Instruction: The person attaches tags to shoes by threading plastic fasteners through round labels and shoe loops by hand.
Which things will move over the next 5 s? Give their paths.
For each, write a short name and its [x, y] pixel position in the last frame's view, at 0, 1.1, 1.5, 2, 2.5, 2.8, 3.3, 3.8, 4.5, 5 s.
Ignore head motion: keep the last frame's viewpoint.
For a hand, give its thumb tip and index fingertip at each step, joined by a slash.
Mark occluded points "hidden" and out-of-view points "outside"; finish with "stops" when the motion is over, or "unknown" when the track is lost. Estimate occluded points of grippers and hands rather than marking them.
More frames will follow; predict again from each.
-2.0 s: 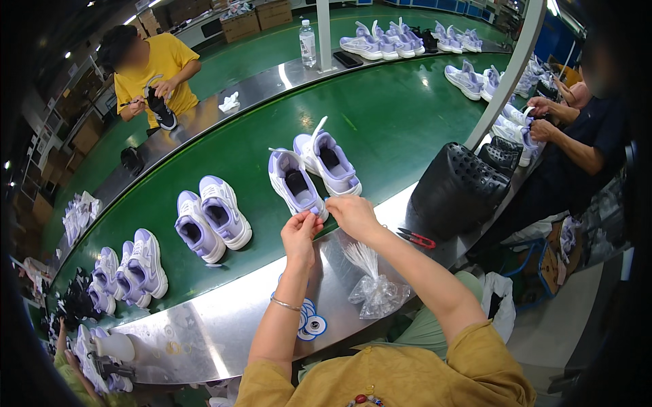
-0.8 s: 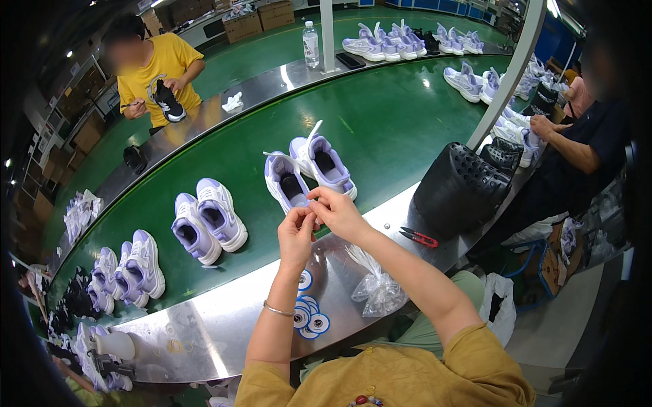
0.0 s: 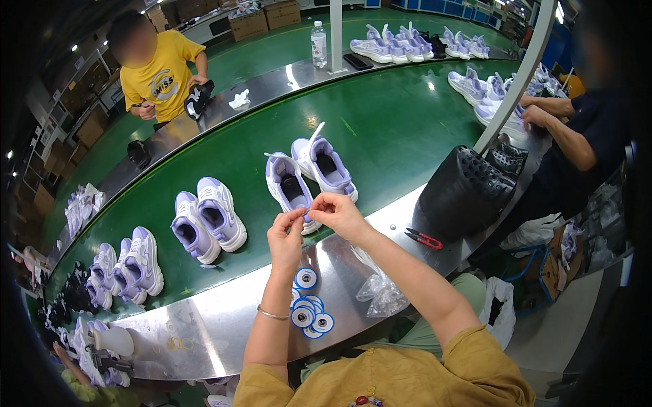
white and purple sneaker: [290, 188] [290, 188] [290, 188] [290, 188] [294, 192] [321, 214] [343, 226] [335, 228] [341, 224] [372, 219]
left hand: [302, 217]/[304, 211] [313, 221]/[306, 202] [316, 220]/[308, 201] [314, 219]/[308, 204] [290, 186]/[268, 175] [314, 195]/[312, 190] [331, 213]/[336, 203] [351, 232]/[319, 202] [350, 237]/[315, 217] [376, 252]/[360, 232]
right hand: [310, 214]/[312, 212] [314, 218]/[318, 217] [317, 215]/[316, 208] [315, 217]/[314, 211] [310, 218]/[310, 212] [348, 244]/[346, 237] [357, 202]/[359, 193] [340, 215]/[331, 201] [360, 237]/[351, 229] [408, 225]/[403, 210]

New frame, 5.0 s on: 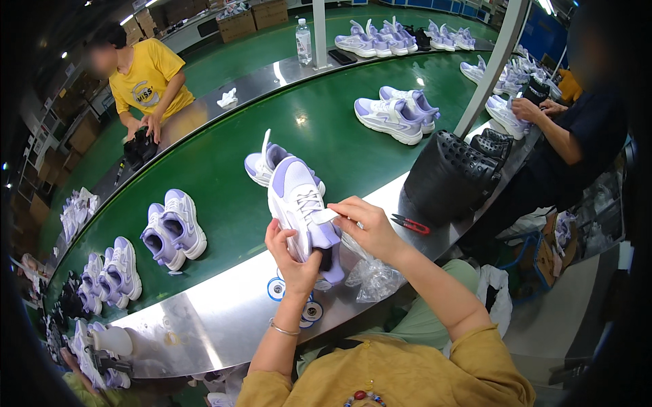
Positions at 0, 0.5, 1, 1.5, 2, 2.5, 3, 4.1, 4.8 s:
white and purple sneaker: [305, 217] [307, 215] [304, 215] [312, 221] [239, 211] [219, 227] stops
white and purple sneaker: [268, 166] [268, 166] [268, 166] [268, 166] [268, 166] [250, 179] [287, 221] [341, 248] [346, 237]
left hand: [314, 250]/[293, 230] [324, 251]/[306, 232] [325, 253]/[294, 235] [330, 259]/[313, 252] [246, 244]/[229, 243] [200, 213]/[198, 217] [294, 232]/[275, 218] [334, 245]/[321, 228] [349, 248]/[345, 234]
right hand: [338, 223]/[332, 208] [337, 233]/[325, 221] [335, 238]/[319, 234] [343, 242]/[328, 239] [329, 211]/[320, 200] [280, 200]/[270, 188] [319, 271]/[307, 255] [338, 228]/[327, 222] [376, 243]/[369, 234]

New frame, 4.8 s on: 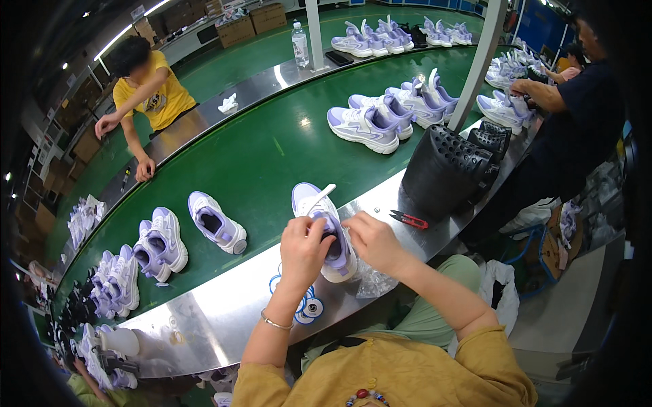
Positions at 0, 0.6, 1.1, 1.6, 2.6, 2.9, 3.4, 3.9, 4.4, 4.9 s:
white and purple sneaker: [325, 230] [318, 245] [304, 232] [307, 232] [239, 223] stops
left hand: [326, 239]/[321, 225] [290, 249]/[291, 240] [274, 243]/[270, 237] [273, 240]/[269, 233] [306, 248]/[304, 239] [345, 246]/[345, 240] [361, 229]/[357, 229] [373, 228]/[364, 234] [379, 223]/[377, 226] [397, 265]/[396, 256]
right hand: [351, 234]/[344, 225] [294, 207]/[289, 199] [313, 235]/[307, 230] [318, 246]/[309, 234] [378, 406]/outside outside [478, 405]/outside [424, 320]/[417, 318] [381, 238]/[380, 235] [380, 229]/[381, 229]

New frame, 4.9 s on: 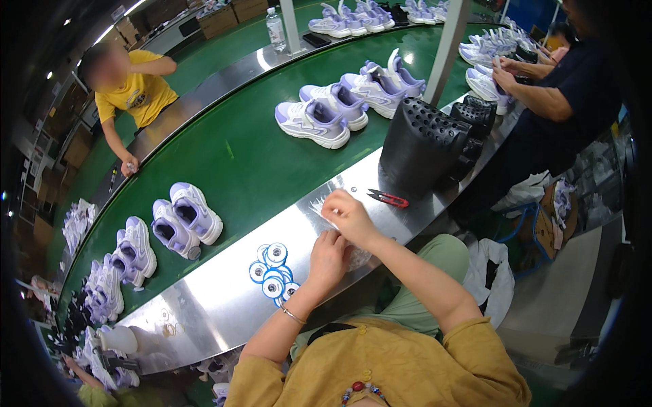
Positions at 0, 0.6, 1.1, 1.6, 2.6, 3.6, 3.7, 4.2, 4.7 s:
white and purple sneaker: [313, 124] [313, 124] [313, 124] [313, 124] [313, 124] [291, 122] [290, 127] [278, 134] [273, 137]
round blue and white tag: [276, 253] [265, 252] [260, 256] [266, 214] [316, 195] [350, 169] [351, 165] [308, 144] hidden
thin clear plastic fastener: [328, 209] [320, 201] [311, 225] [288, 221] [308, 201] [348, 156] [347, 153] [304, 137] [282, 145]
left hand: [349, 249]/[347, 240] [267, 251]/[258, 242] [261, 256]/[256, 249] [264, 215]/[262, 214] [302, 203]/[303, 199] [303, 127]/[300, 122] [296, 135]/[293, 130] [280, 147]/[282, 147] [273, 149]/[275, 149]
right hand: [324, 212]/[327, 211] [322, 199]/[321, 203] [312, 226]/[313, 228] [295, 223]/[304, 228] [313, 200]/[311, 197] [348, 158]/[347, 160] [346, 154]/[346, 156] [309, 141]/[308, 141] [287, 147]/[286, 147]

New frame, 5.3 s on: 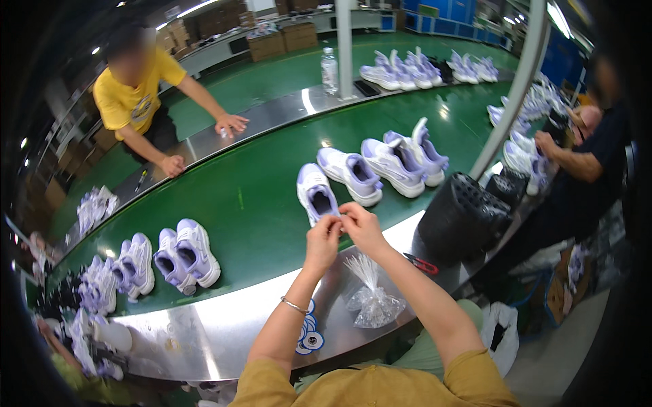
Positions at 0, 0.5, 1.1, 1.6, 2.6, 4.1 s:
white and purple sneaker: [318, 193] [304, 205] stops
thin clear plastic fastener: [340, 217] [305, 223] [303, 224] [322, 217] hidden hidden
left hand: [340, 222]/[341, 221] [305, 233]/[305, 235] [303, 232]/[304, 223] [326, 226]/[323, 214] [336, 229]/[337, 228] [411, 302]/[412, 284]
right hand: [344, 215]/[342, 211] [308, 228]/[306, 222] [307, 228]/[306, 219] [330, 223]/[326, 214] [360, 224]/[356, 217] [418, 260]/[418, 260]

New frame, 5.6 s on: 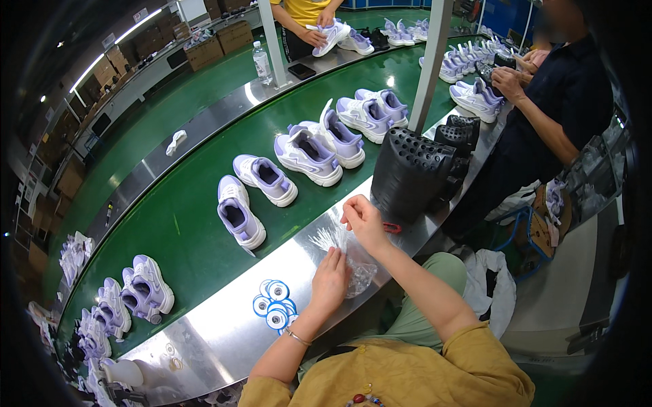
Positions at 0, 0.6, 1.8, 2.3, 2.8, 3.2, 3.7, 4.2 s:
round blue and white tag: [278, 290] [278, 290] [274, 286] [291, 247] [290, 241] [291, 243] [304, 242] [307, 245]
thin clear plastic fastener: [344, 220] [341, 205] [316, 254] [293, 245] [291, 245] [294, 243] [304, 238] [311, 232]
left hand: [347, 269]/[343, 254] [252, 267]/[250, 261] [262, 278]/[258, 279] [268, 249]/[266, 248] [270, 244]/[269, 242] [274, 246]/[273, 245] [291, 244]/[294, 241] [302, 232]/[303, 232]
right hand: [347, 204]/[346, 207] [342, 205]/[340, 207] [317, 256]/[320, 254] [296, 247]/[299, 247] [294, 244]/[298, 243] [299, 243]/[303, 242] [310, 240]/[312, 237] [317, 235]/[318, 232]

